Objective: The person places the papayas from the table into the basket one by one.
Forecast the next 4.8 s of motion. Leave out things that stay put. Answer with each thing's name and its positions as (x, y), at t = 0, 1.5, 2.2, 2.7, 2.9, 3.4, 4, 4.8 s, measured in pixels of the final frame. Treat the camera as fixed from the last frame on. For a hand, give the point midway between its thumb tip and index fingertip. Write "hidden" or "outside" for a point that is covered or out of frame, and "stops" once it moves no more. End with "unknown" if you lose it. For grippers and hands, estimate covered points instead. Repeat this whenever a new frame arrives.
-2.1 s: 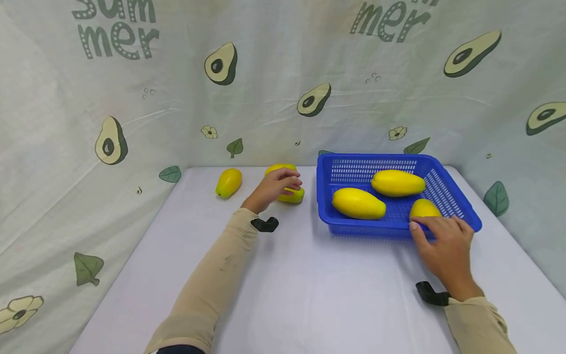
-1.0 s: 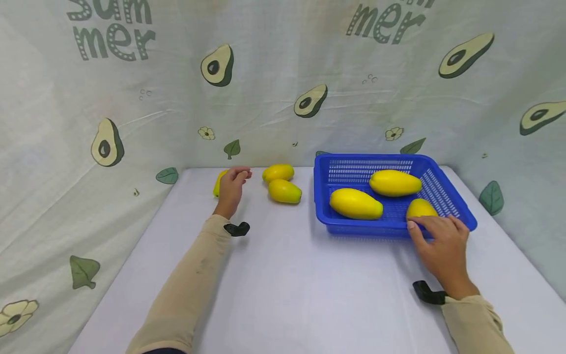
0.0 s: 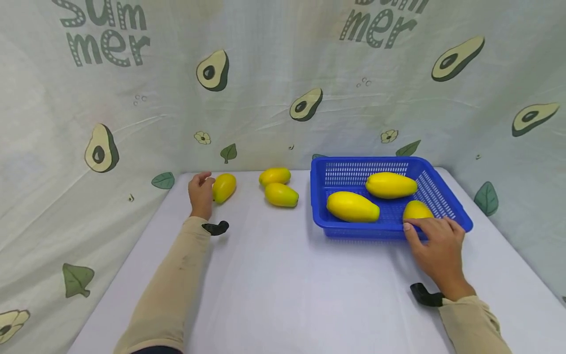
small yellow papaya: (224, 188) (224, 188) (223, 188) (222, 188) (220, 186) (215, 187) (229, 174) (277, 156)
left hand: (208, 175) (214, 187) (216, 188) (214, 188) (212, 187) (208, 186) (223, 173) (271, 153)

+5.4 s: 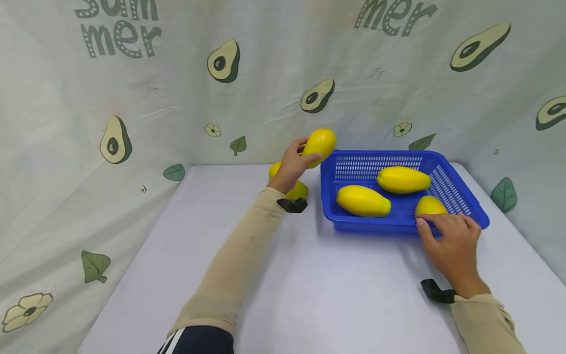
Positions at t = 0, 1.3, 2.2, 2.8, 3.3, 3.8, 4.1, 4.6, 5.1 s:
small yellow papaya: (319, 148) (354, 154) (350, 190) stops
left hand: (317, 146) (354, 150) (292, 160) (286, 179) (286, 186) (288, 190) (289, 190) (289, 196) (286, 191)

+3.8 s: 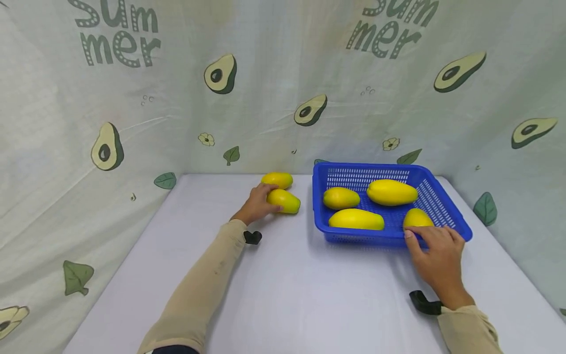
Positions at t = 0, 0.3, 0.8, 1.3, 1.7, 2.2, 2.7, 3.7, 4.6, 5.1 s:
yellow papaya with green tip: (283, 202) (283, 202) (285, 205) (283, 198) (283, 191) (285, 183) (297, 176) (339, 170) (378, 176) (388, 194)
left hand: (281, 199) (282, 199) (281, 204) (279, 200) (277, 193) (282, 186) (294, 179) (337, 170) (377, 176) (393, 174)

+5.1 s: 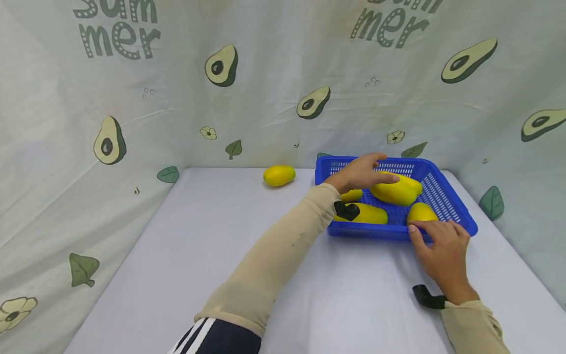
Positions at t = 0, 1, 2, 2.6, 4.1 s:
yellow papaya with green tip: (392, 189) (385, 210) stops
left hand: (398, 168) (326, 167) (282, 176) (282, 172) (279, 177)

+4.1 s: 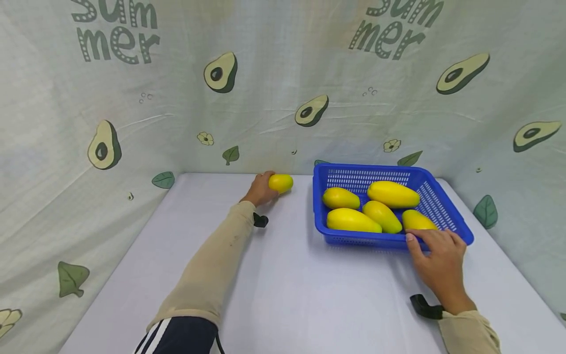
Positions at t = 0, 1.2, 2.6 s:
small yellow papaya: (279, 184) (284, 162) (338, 144)
left hand: (276, 183) (281, 161) (335, 140)

